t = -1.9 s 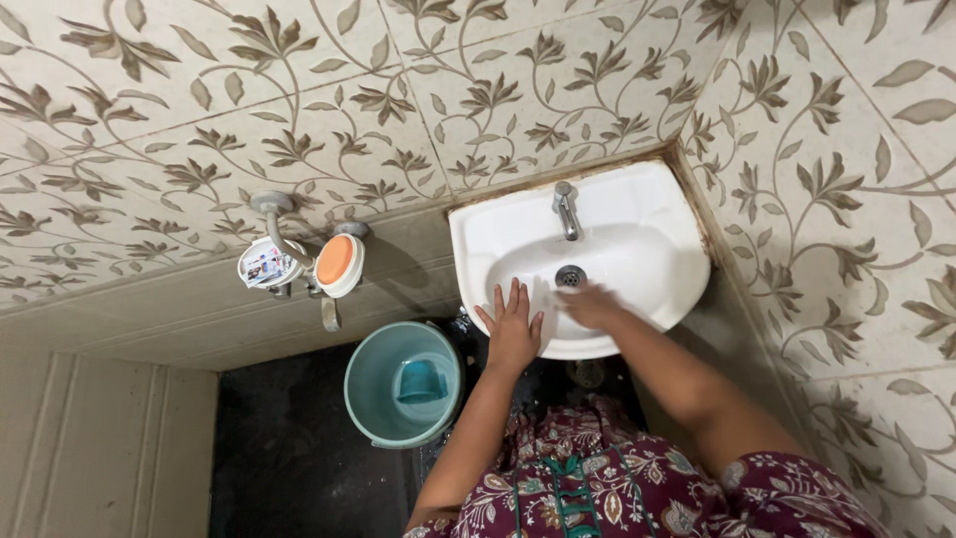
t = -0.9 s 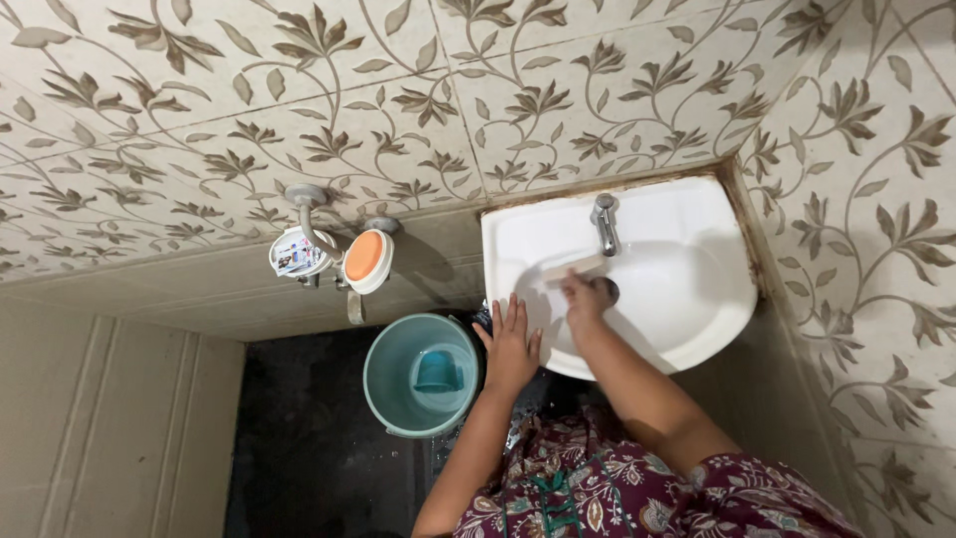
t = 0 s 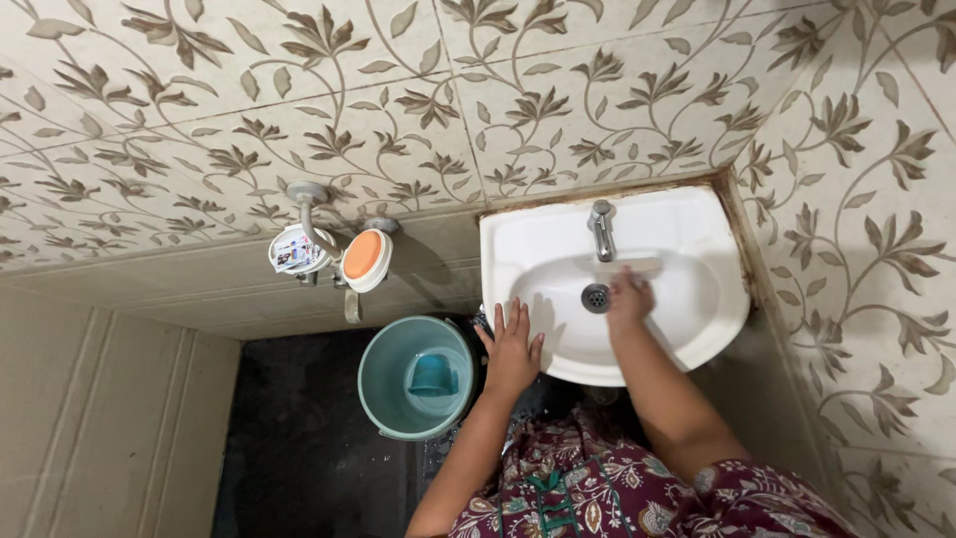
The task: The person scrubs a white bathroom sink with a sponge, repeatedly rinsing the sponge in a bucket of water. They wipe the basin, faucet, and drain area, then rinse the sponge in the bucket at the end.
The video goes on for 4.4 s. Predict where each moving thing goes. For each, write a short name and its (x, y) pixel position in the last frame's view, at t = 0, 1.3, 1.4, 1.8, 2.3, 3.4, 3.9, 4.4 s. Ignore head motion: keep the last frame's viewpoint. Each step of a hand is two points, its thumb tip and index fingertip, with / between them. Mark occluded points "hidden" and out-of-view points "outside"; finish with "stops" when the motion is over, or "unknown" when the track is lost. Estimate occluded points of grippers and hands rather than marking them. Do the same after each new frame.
white rectangular scrubbing sponge: (629, 269) (608, 276) (562, 282) (639, 276) (588, 275) (605, 289) (551, 286) (580, 263)
left hand: (540, 338)/(522, 306) (540, 338)/(522, 306) (538, 337)/(521, 306) (536, 339)/(516, 308) (531, 338)/(512, 307) (531, 335)/(511, 305) (531, 337)/(513, 305) (523, 335)/(501, 304)
right hand: (624, 260)/(632, 264) (615, 260)/(607, 268) (573, 266)/(563, 276) (656, 263)/(642, 265) (610, 259)/(596, 266) (592, 306)/(618, 286) (545, 309)/(560, 265) (564, 280)/(578, 250)

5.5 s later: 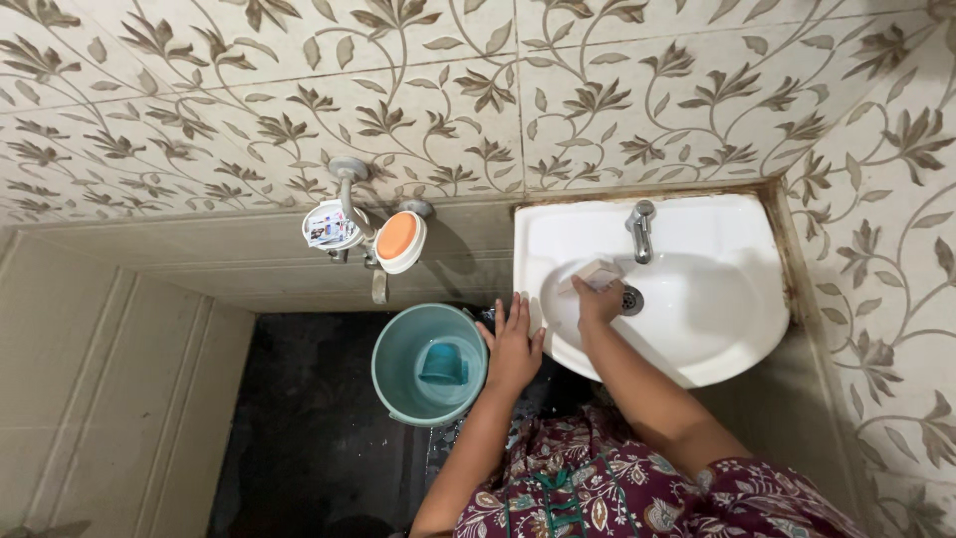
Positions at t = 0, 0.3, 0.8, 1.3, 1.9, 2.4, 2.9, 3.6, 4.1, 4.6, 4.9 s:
white rectangular scrubbing sponge: (596, 275) (622, 276) (616, 274) (580, 274) (603, 275) (668, 276) (658, 281) (596, 274) (571, 277) (536, 244) (529, 246)
left hand: (541, 332)/(523, 299) (537, 331)/(518, 298) (538, 331)/(521, 298) (543, 339)/(525, 305) (556, 342)/(540, 309) (547, 339)/(531, 306) (548, 337)/(532, 304) (539, 338)/(523, 303) (535, 333)/(516, 301) (520, 328)/(502, 302) (514, 323)/(496, 298)
right hand: (575, 275)/(604, 272) (618, 264)/(638, 266) (624, 260)/(626, 267) (579, 264)/(582, 269) (612, 265)/(616, 272) (674, 265)/(663, 271) (670, 266)/(657, 266) (622, 261)/(610, 271) (571, 276)/(582, 279) (525, 261)/(529, 234) (524, 268)/(522, 239)

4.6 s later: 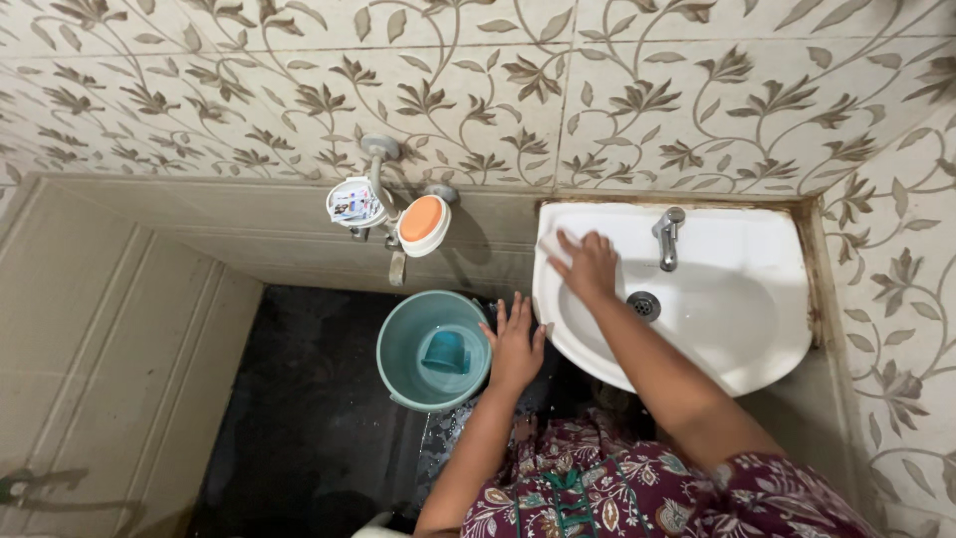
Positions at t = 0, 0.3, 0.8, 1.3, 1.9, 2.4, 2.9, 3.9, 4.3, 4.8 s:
white rectangular scrubbing sponge: (565, 245) (558, 248) (558, 270) (565, 288) (547, 254) (579, 339) (579, 302) (584, 272) (624, 268) (642, 277)
left hand: (542, 329)/(526, 301) (537, 324)/(520, 297) (539, 318)/(526, 292) (544, 318)/(533, 293) (535, 321)/(526, 297) (535, 313)/(525, 291) (546, 323)/(538, 301) (545, 343)/(534, 314) (548, 340)/(536, 310) (552, 342)/(544, 311)
right hand: (552, 262)/(559, 235) (550, 268)/(551, 239) (555, 291)/(547, 262) (560, 312)/(551, 281) (545, 274)/(533, 246) (583, 365)/(566, 334) (574, 321)/(577, 287) (565, 286)/(591, 252) (599, 277)/(635, 251) (620, 289)/(653, 259)

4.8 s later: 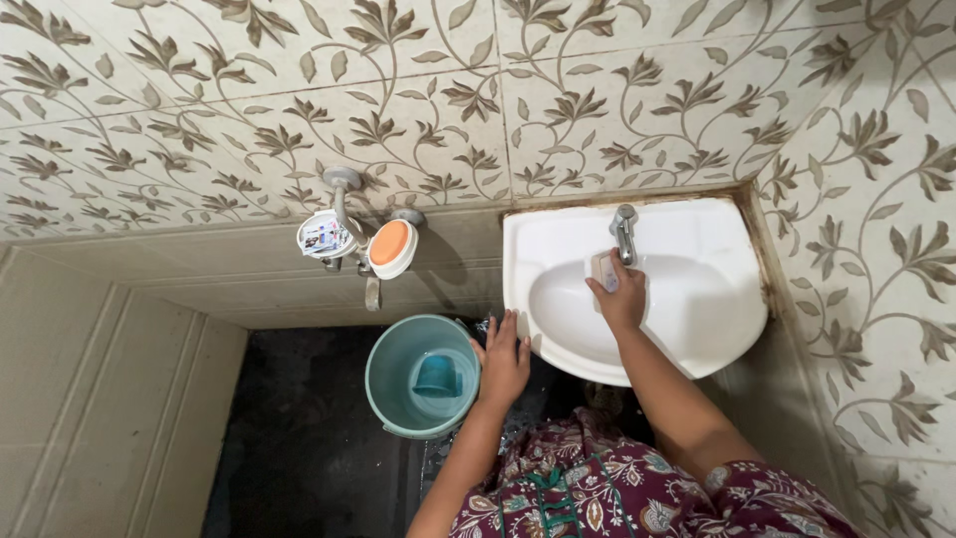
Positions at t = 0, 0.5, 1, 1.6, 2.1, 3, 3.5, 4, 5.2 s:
white rectangular scrubbing sponge: (606, 271) (664, 277) (627, 279) (604, 279) (584, 279) (662, 283) (571, 288) (657, 306) (591, 332)
left hand: (526, 342)/(515, 313) (523, 343)/(509, 314) (521, 338)/(509, 311) (523, 333)/(513, 308) (531, 338)/(520, 312) (532, 342)/(522, 316) (530, 340)/(519, 312) (548, 340)/(535, 311) (559, 342)/(554, 315)
right hand: (587, 285)/(614, 252) (680, 262)/(684, 277) (658, 265)/(649, 265) (597, 270)/(626, 271) (579, 276)/(602, 284) (651, 273)/(679, 288) (579, 273)/(573, 282) (636, 313)/(665, 295) (590, 344)/(598, 325)

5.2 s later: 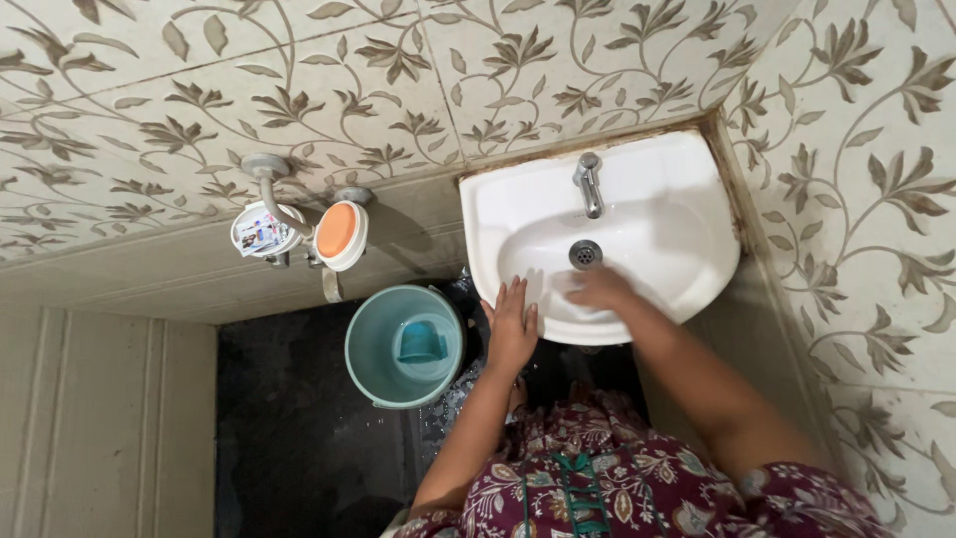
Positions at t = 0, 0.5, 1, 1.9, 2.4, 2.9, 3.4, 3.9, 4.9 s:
white rectangular scrubbing sponge: (568, 287) (525, 285) (650, 271) (709, 262) (664, 278) (645, 279) (677, 261) (702, 233) (541, 270)
left hand: (534, 307)/(524, 280) (522, 294)/(514, 271) (543, 290)/(536, 269) (594, 272)/(591, 252) (606, 285)/(602, 266) (607, 289)/(599, 275) (602, 291)/(595, 280) (601, 293)/(595, 280) (580, 289)/(585, 276)
right hand: (568, 300)/(574, 278) (533, 288)/(544, 276) (646, 290)/(656, 266) (697, 288)/(713, 249) (656, 303)/(659, 267) (641, 309)/(646, 275) (665, 288)/(675, 252) (693, 261)/(695, 233) (557, 298)/(558, 296)

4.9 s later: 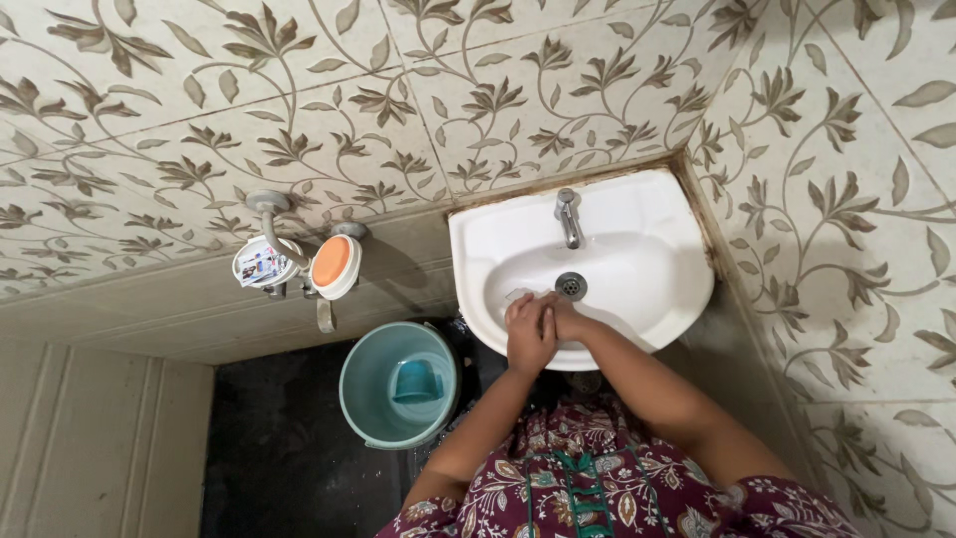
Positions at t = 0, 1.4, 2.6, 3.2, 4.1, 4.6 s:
white rectangular scrubbing sponge: (518, 300) (562, 284) (494, 219) (510, 209) (530, 230) (503, 234)
left hand: (549, 312)/(553, 300) (540, 310)/(541, 302) (485, 285)/(469, 268) stops
right hand: (534, 326)/(536, 325) (567, 310)/(563, 274) (488, 251)/(493, 214) (494, 240)/(512, 203) (518, 257)/(531, 218) (500, 265)/(497, 225)

